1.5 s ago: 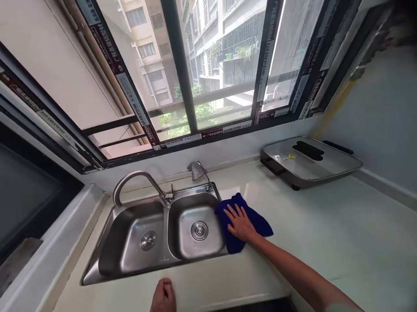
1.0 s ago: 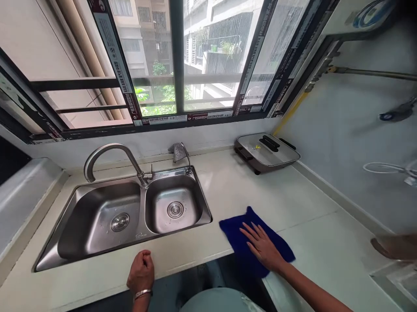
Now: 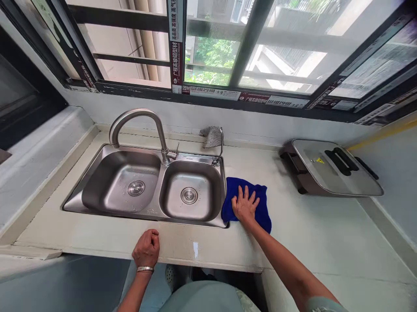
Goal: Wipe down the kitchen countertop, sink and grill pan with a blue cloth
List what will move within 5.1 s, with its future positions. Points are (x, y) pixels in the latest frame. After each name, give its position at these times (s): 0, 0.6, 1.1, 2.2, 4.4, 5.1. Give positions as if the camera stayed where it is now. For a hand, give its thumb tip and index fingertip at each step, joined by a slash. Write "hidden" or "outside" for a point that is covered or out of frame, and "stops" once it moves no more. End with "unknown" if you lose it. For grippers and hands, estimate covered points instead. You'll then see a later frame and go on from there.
blue cloth: (246, 204) (245, 213) (245, 250) (139, 241) (292, 259) (277, 283)
left hand: (151, 236)/(157, 235) (151, 237)/(156, 237) (149, 241)/(155, 238) (110, 236)/(117, 231) unknown
right hand: (236, 198)/(240, 187) (235, 209)/(237, 196) (232, 247)/(231, 232) (124, 259)/(115, 239) (282, 256)/(285, 237) (263, 284)/(263, 260)

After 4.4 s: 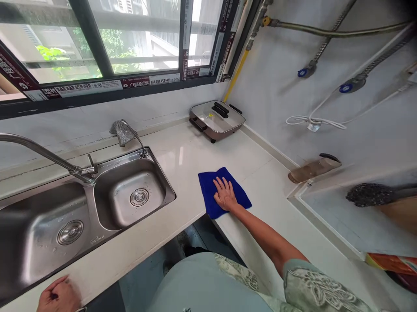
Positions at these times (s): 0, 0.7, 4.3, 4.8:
blue cloth: (223, 192) (220, 213) (125, 277) (192, 222)
right hand: (217, 194)/(214, 181) (215, 222)/(207, 206) (125, 290)/outside (193, 234)/(181, 227)

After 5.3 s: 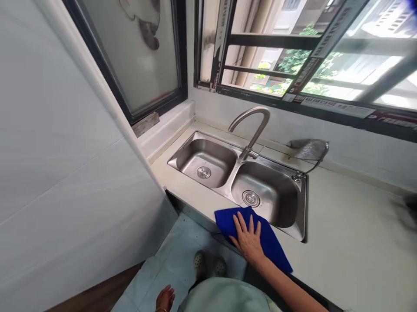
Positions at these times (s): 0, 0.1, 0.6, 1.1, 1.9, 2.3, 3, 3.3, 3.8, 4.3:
blue cloth: (251, 237) (240, 229) (218, 209) (261, 233) (312, 258) (314, 257) (314, 256) (313, 256) (314, 257) outside
left hand: (171, 281)/(171, 285) (170, 287)/(169, 291) (182, 244)/(182, 243) (206, 235)/(203, 235) (224, 207)/(225, 205) (224, 206)/(225, 205) (224, 206)/(225, 205) (224, 207)/(226, 205) (226, 206)/(225, 205) (229, 204)/(229, 204)
right hand: (234, 233)/(235, 216) (223, 228)/(224, 210) (201, 215)/(205, 196) (246, 243)/(245, 220) (291, 271)/(291, 241) (293, 270)/(294, 239) (293, 268)/(294, 239) (293, 269)/(294, 239) (295, 270)/(296, 241) outside/(413, 303)

